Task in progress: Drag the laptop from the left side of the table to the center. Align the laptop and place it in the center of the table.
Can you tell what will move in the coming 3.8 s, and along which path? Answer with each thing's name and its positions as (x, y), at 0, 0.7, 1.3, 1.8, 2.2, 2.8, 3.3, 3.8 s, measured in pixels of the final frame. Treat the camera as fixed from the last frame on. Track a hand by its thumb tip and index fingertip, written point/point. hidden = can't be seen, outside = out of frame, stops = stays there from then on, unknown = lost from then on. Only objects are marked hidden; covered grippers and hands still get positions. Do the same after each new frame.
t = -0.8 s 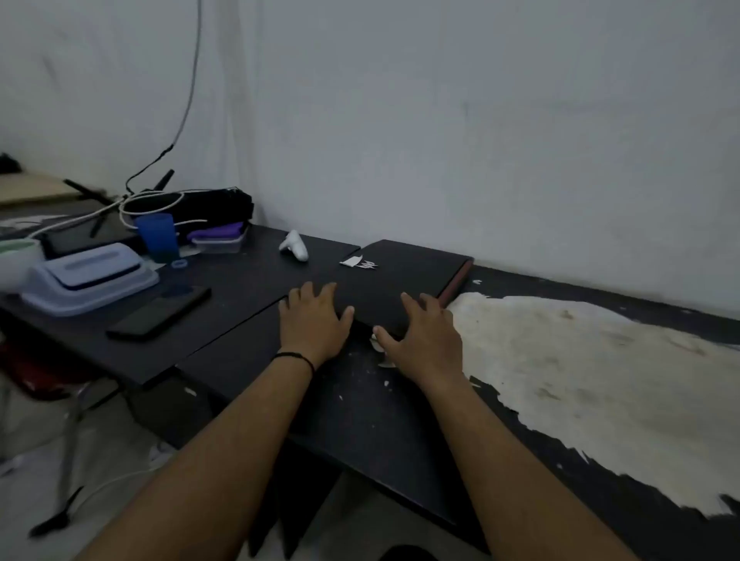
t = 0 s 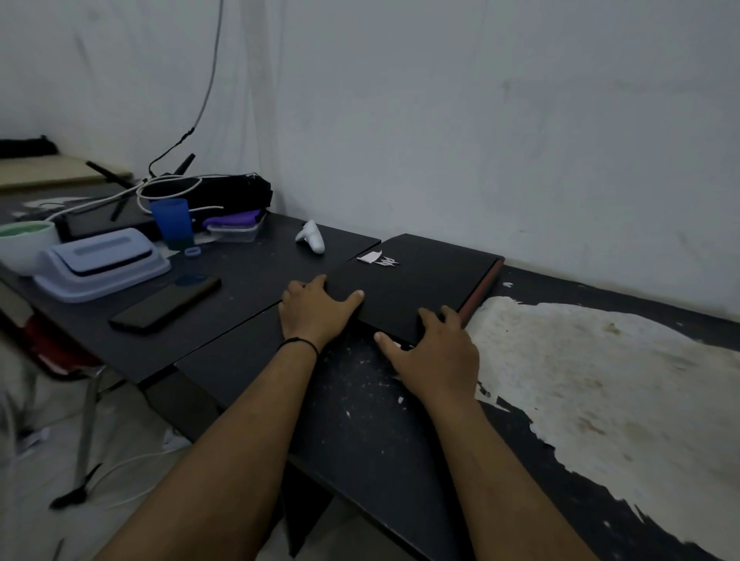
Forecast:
black laptop with white sticker: (414, 285) (426, 299) (428, 314) (443, 323) (471, 331) (495, 335) (498, 330) (511, 336)
left hand: (360, 292)/(322, 282) (375, 308)/(335, 313) (398, 333)/(351, 358) (377, 353)/(369, 363) (394, 338)/(392, 338) (435, 339)/(435, 351) (452, 339)/(445, 349) (397, 332)/(397, 282)
right hand: (380, 334)/(426, 312) (448, 331)/(499, 319) (475, 346)/(512, 323) (377, 408)/(401, 351) (403, 382)/(406, 371) (448, 380)/(441, 376) (474, 348)/(488, 333) (497, 382)/(508, 340)

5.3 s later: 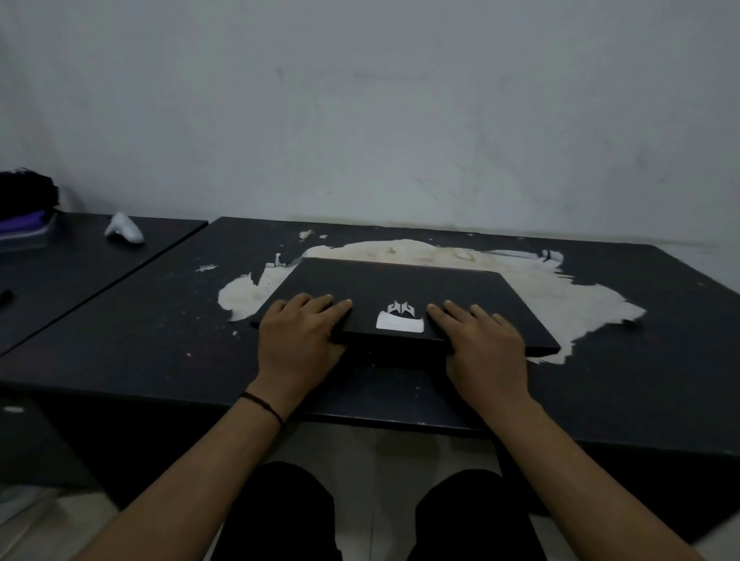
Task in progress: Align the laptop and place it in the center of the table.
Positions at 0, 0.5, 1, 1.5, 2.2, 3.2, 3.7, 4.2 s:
black laptop with white sticker: (405, 301) (410, 312) (409, 312) (407, 314) (406, 327) stops
left hand: (337, 352)/(340, 309) (381, 368)/(354, 318) (377, 367)/(359, 323) (342, 336)/(296, 312) (339, 376)/(290, 324) (339, 380)/(290, 328) (339, 371)/(294, 327) (372, 366)/(348, 338)
right hand: (457, 353)/(436, 306) (422, 375)/(441, 331) (419, 375)/(432, 327) (464, 358)/(514, 333) (469, 396)/(510, 351) (475, 404)/(509, 360) (469, 395)/(505, 361) (444, 369)/(458, 352)

